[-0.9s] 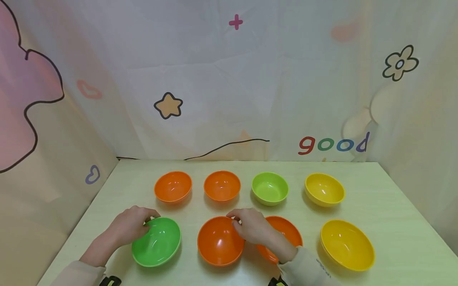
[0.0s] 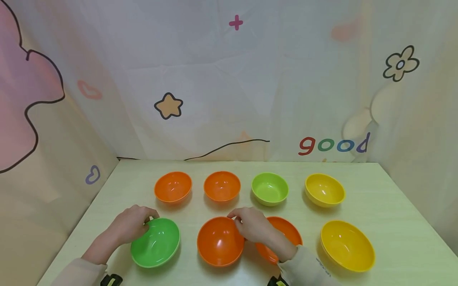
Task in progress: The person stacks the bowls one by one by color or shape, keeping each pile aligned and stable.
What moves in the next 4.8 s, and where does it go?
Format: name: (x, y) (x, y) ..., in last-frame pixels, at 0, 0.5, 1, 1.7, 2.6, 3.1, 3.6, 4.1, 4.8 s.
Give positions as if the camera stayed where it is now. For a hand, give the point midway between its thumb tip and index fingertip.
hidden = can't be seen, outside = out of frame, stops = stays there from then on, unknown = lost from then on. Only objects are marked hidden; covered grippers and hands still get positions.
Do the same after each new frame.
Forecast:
green plastic bowl: (155, 243) (157, 241) (162, 236) (179, 224) (204, 226) (213, 232) (216, 235) (217, 237) (220, 239)
left hand: (158, 220) (160, 218) (165, 211) (179, 201) (205, 200) (213, 206) (215, 209) (216, 210) (216, 213)

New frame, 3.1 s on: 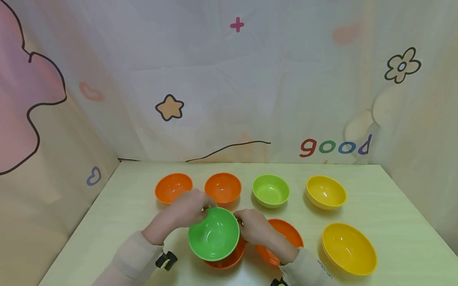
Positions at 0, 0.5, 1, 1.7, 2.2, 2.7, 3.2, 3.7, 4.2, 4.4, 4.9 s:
green plastic bowl: (214, 234) (216, 237) (218, 239) (221, 241) stops
left hand: (214, 208) (216, 211) (217, 212) (217, 215) (216, 216) (217, 216) (217, 216) (218, 215) (216, 213) (212, 212) (205, 216)

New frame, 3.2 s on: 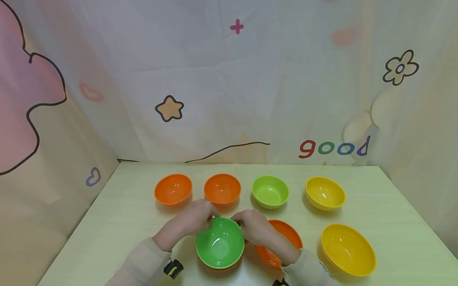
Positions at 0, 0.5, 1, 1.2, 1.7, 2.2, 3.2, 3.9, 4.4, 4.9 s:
left hand: (217, 217) (217, 216) (216, 214) (211, 213) (205, 217) (204, 218) (207, 223) stops
right hand: (233, 221) (233, 221) (234, 219) (234, 218) (235, 218) (235, 217) (235, 218) (235, 217) (236, 214) (240, 211)

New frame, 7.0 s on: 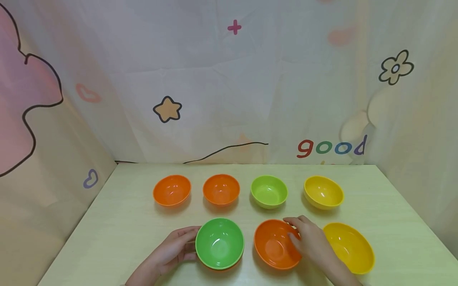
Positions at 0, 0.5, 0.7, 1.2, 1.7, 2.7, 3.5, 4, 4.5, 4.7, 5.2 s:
orange plastic bowl: (278, 244) (278, 244) (278, 245) (278, 244) (279, 245) (277, 242) (271, 235) (259, 231) (255, 226) (252, 227) (240, 229)
right hand: (284, 222) (288, 225) (288, 225) (288, 225) (288, 224) (286, 221) (280, 213) (270, 208) (265, 203) (262, 203) (252, 205)

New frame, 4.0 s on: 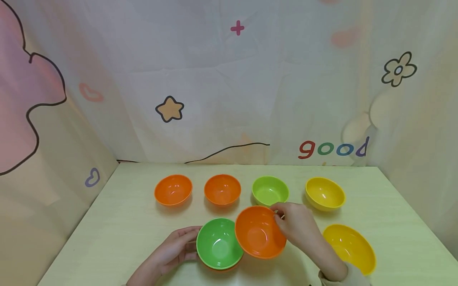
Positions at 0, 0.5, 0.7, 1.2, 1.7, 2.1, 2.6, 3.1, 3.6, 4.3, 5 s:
orange plastic bowl: (260, 232) (256, 227) (253, 227) (241, 229) (230, 233) (226, 236) (223, 239) stops
right hand: (271, 209) (266, 204) (264, 203) (253, 205) (243, 208) (239, 210) (236, 213) stops

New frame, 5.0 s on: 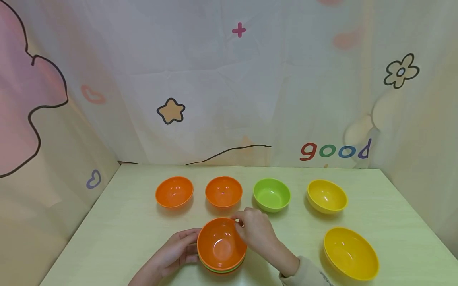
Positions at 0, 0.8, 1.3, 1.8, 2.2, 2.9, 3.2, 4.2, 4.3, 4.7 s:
right hand: (235, 217) (234, 217) (240, 213) (254, 213) (268, 213) (298, 218) (317, 216) (352, 229) (354, 230) (356, 232)

